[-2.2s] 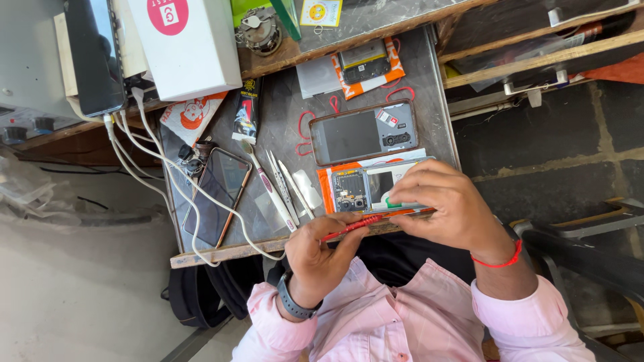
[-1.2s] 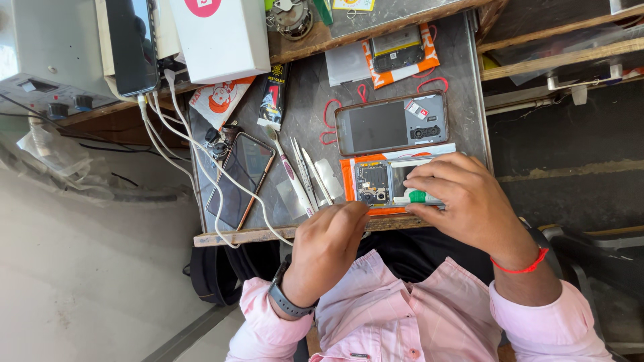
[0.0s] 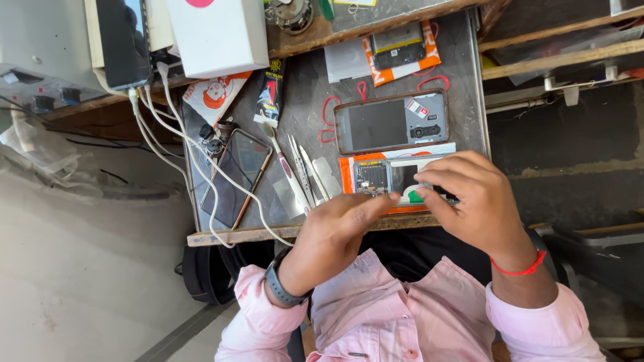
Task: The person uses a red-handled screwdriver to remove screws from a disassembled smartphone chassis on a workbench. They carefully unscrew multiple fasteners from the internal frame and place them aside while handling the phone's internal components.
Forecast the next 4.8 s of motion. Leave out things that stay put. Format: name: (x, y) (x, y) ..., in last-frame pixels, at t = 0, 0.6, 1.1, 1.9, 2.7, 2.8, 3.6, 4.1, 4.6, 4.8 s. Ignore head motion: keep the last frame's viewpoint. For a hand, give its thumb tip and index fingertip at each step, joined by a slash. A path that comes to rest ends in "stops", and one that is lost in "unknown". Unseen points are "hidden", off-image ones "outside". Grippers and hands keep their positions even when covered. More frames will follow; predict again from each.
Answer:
red-handled screwdriver: hidden hidden hidden (347, 107) (316, 106) (321, 108) (322, 107) (319, 111) (317, 114) (316, 116)
left hand: (368, 218)/(392, 192) (363, 219)/(384, 194) (369, 221)/(396, 195) (342, 105)/(335, 84) (321, 107)/(312, 91) (328, 108)/(319, 93) (329, 107)/(321, 98) (328, 110)/(319, 99) stops
right hand: (419, 189)/(421, 176) (453, 161)/(449, 152) (454, 160)/(451, 151) (445, 167)/(438, 156) (442, 169)/(437, 157) (442, 168)/(438, 158) (424, 175)/(422, 150) (419, 177)/(419, 152) stops

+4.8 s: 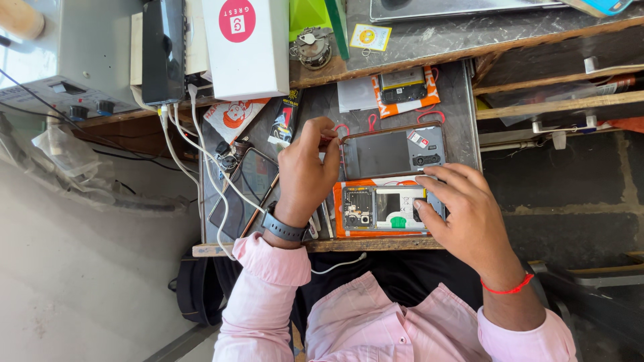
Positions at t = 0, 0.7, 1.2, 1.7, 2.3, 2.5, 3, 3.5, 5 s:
red-handled screwdriver: (328, 141) (356, 157) (388, 200) (393, 218) (409, 223) (408, 221) (394, 221) (388, 220) (378, 210)
left hand: (335, 138)/(329, 127) (362, 159)/(350, 138) (393, 204)/(378, 187) (397, 221)/(381, 210) (409, 228)/(391, 222) (407, 225)/(391, 220) (397, 221)/(379, 215) (394, 221)/(377, 213) (385, 212)/(366, 198)
right hand: (418, 204)/(419, 179) (427, 203)/(434, 182) (430, 215)/(430, 199) (428, 217)/(434, 207) (425, 216)/(433, 208) (425, 216)/(433, 208) (423, 218)/(431, 210) (424, 219)/(429, 210) (421, 224)/(429, 213)

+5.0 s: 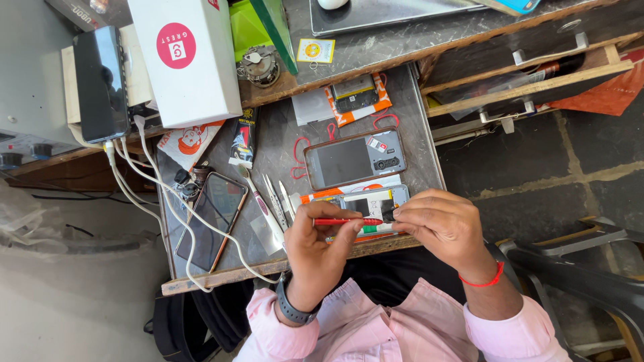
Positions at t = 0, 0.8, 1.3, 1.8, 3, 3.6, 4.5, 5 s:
red-handled screwdriver: (350, 221) (358, 216) (383, 195) (398, 190) hidden hidden (412, 184) (377, 189)
left hand: (357, 222)/(337, 211) (369, 216)/(350, 206) (395, 196)/(384, 185) (409, 196)/(401, 173) (407, 192)/(441, 158) (415, 196)/(443, 160) (407, 189)/(430, 146) (389, 192)/(370, 155)
right hand: (394, 227)/(400, 216) (428, 191)/(433, 187) (443, 188)/(443, 182) (439, 185)/(437, 180) (429, 180)/(422, 186) (432, 178)/(425, 185) (423, 187)/(420, 178) (426, 191)/(427, 180)

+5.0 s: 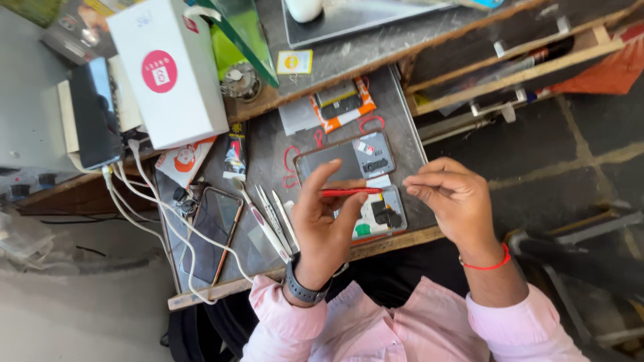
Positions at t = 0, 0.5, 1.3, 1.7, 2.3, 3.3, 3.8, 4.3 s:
red-handled screwdriver: (352, 191) (362, 200) (369, 202) (371, 196) (383, 187) (399, 174) (401, 170) (351, 195)
left hand: (366, 193)/(341, 159) (371, 206)/(346, 180) (378, 206)/(354, 199) (375, 198)/(352, 188) (396, 191)/(381, 182) (406, 175)/(401, 160) (408, 172)/(400, 160) (350, 194)/(335, 180)
right hand: (408, 188)/(408, 177) (406, 196)/(404, 182) (416, 196)/(419, 188) (406, 193)/(405, 184) (411, 177)/(404, 173) (492, 164)/(482, 155) (457, 162)/(454, 153) (401, 198)/(398, 187)

